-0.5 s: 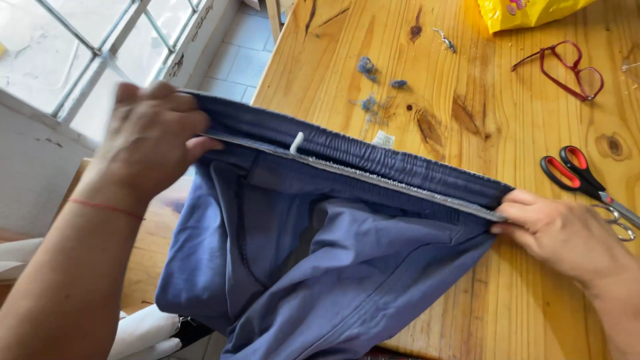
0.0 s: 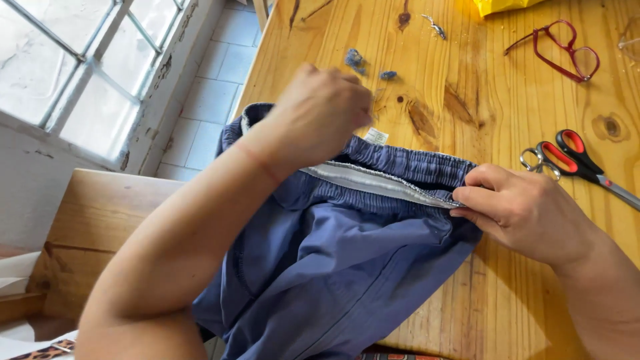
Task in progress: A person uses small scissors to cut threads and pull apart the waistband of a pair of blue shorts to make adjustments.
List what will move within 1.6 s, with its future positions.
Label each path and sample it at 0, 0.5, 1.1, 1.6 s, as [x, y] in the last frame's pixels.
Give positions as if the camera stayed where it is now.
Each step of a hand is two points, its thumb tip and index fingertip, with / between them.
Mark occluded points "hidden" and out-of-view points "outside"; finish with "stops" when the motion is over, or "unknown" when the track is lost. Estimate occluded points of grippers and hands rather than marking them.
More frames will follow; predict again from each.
blue shorts: [330, 240] [338, 231] [354, 221] [347, 233]
left hand: [365, 112]/[353, 125] [357, 141]/[371, 150] [348, 103]/[335, 69] [392, 177]/[384, 165]
right hand: [455, 207]/[462, 201] [461, 200]/[473, 192] [485, 169]/[488, 172] [481, 160]/[479, 163]

